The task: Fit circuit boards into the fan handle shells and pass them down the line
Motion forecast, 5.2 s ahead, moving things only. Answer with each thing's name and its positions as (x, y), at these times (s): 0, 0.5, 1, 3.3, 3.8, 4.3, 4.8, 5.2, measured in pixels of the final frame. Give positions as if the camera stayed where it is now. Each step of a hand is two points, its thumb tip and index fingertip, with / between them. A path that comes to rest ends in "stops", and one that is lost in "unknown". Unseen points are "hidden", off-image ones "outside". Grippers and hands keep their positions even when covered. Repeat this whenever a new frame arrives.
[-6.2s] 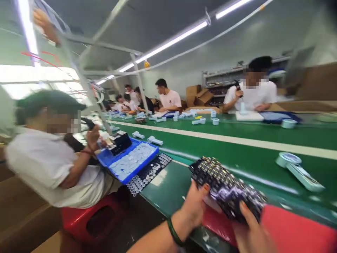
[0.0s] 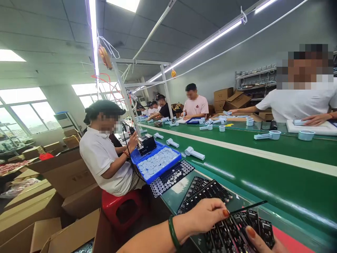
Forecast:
batch of black circuit boards: (237, 232) (240, 231) (245, 239) outside outside (331, 251) outside outside
black circuit board panel: hidden hidden hidden (210, 200) (221, 201) (244, 229) (248, 239) (245, 248)
thin black panel edge strip: (246, 208) (254, 208) hidden (185, 185) stops
left hand: (234, 219)/(226, 222) (238, 216)/(226, 212) (248, 208)/(242, 203) (204, 206)/(197, 194) (210, 195)/(206, 193) (228, 212)/(222, 209) (236, 220)/(235, 220) (253, 226)/(241, 233)

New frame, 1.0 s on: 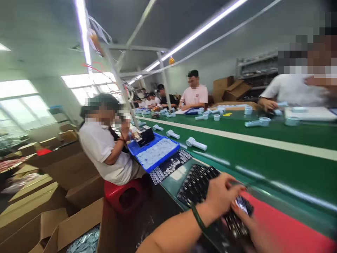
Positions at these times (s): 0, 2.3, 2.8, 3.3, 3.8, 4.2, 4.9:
batch of black circuit boards: (236, 214) (277, 237) (274, 230) (309, 219) (302, 227) (296, 229) (292, 232)
black circuit board panel: hidden (205, 184) (215, 184) (235, 206) (239, 214) (235, 222) (231, 229)
left hand: (240, 188)/(234, 184) (199, 190)/(192, 180) (205, 179)/(201, 178) (221, 193)/(216, 191) (228, 200)/(228, 200) (243, 203)/(232, 210) (259, 208)/(251, 219)
right hand: (232, 205)/(227, 201) (273, 237)/(267, 225) (275, 231)/(265, 217) (296, 204)/(281, 196) (279, 212)/(264, 203) (274, 224)/(262, 218) (286, 228)/(266, 221)

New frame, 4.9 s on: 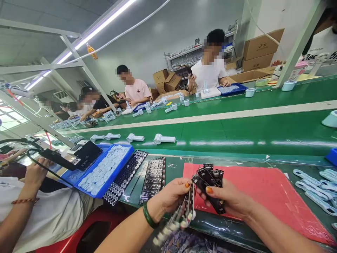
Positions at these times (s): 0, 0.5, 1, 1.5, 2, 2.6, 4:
batch of black circuit boards: (210, 186) (208, 182) (208, 184) (216, 189) (214, 183) (218, 183) (228, 180)
black circuit board panel: (179, 211) (191, 196) (186, 195) (186, 203) (200, 191) (204, 191) (193, 190)
thin black panel edge strip: hidden (197, 156) (205, 160) (212, 167) (214, 155) (220, 158) hidden
left hand: (192, 180)/(191, 190) (195, 166)/(191, 171) (191, 172)/(187, 180) (199, 186)/(197, 195) (202, 166)/(196, 168) (198, 169)/(194, 175) (204, 172)/(201, 180)
right hand: (205, 186)/(198, 186) (204, 177)/(197, 181) (206, 182)/(199, 181) (216, 197)/(203, 189) (207, 180)/(202, 176) (212, 182)/(205, 177) (223, 183)/(213, 171)

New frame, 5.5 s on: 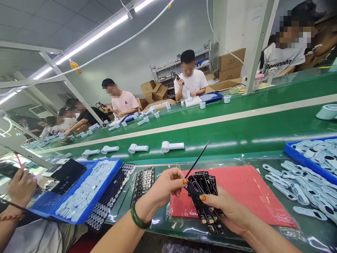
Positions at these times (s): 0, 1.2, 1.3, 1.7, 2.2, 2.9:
batch of black circuit boards: (205, 197) (207, 168) (204, 169) (213, 163) (198, 192) (207, 185)
thin black panel edge strip: (197, 160) (192, 142) (190, 142) (193, 160) (160, 151) (191, 179)
left hand: (191, 181)/(184, 181) (198, 165)/(201, 170) (197, 162)/(201, 165) (182, 176)/(183, 179) (164, 170)/(164, 173) (189, 183)/(190, 185)
right hand: (199, 196)/(194, 188) (203, 162)/(201, 161) (198, 162)/(195, 161) (204, 161)/(207, 162) (212, 199)/(194, 181) (200, 178)/(199, 179)

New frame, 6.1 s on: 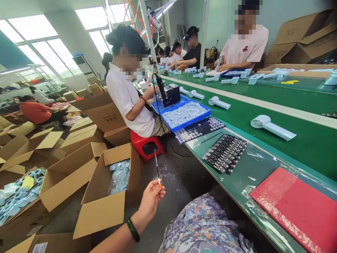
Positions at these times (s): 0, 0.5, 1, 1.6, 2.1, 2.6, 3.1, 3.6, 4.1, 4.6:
thin black panel edge strip: (210, 138) (210, 138) (205, 139) (208, 129) hidden hidden hidden hidden hidden hidden
thin black panel edge strip: (157, 167) (207, 146) (207, 140) (208, 130) hidden hidden hidden hidden hidden hidden
left hand: (164, 185)/(163, 182) (202, 149)/(201, 152) (193, 146)/(191, 147) (201, 133)/(199, 136) unknown

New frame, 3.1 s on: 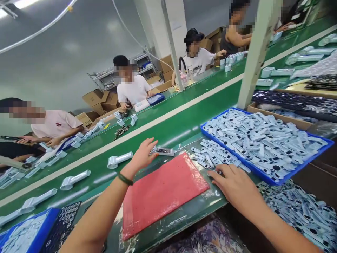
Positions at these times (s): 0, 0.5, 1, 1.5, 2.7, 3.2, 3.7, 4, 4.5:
light blue fan handle shell: (160, 151) (157, 166) (159, 192) (158, 200) (153, 143) (147, 142) stops
light blue fan handle shell: (120, 160) (120, 160) (120, 160) (120, 160) (120, 160) (140, 157) (165, 185) (163, 192) (161, 195)
light blue handle cover with black oval: (217, 174) (190, 181) (159, 190) (163, 195) hidden hidden hidden hidden hidden
light blue handle cover with black oval: hidden hidden hidden hidden hidden hidden (176, 190) (158, 185) (151, 194)
left hand: (157, 154)/(157, 142) (153, 171)/(153, 166) (158, 194)/(158, 186) (160, 203)/(160, 198) (153, 143)/(157, 141) (139, 158)/(137, 152) (154, 199)/(149, 184) (153, 202)/(152, 191) (148, 195)/(151, 193)
right hand: (217, 178)/(209, 173) (191, 179)/(190, 174) (163, 189)/(163, 188) (167, 197)/(164, 193) unknown

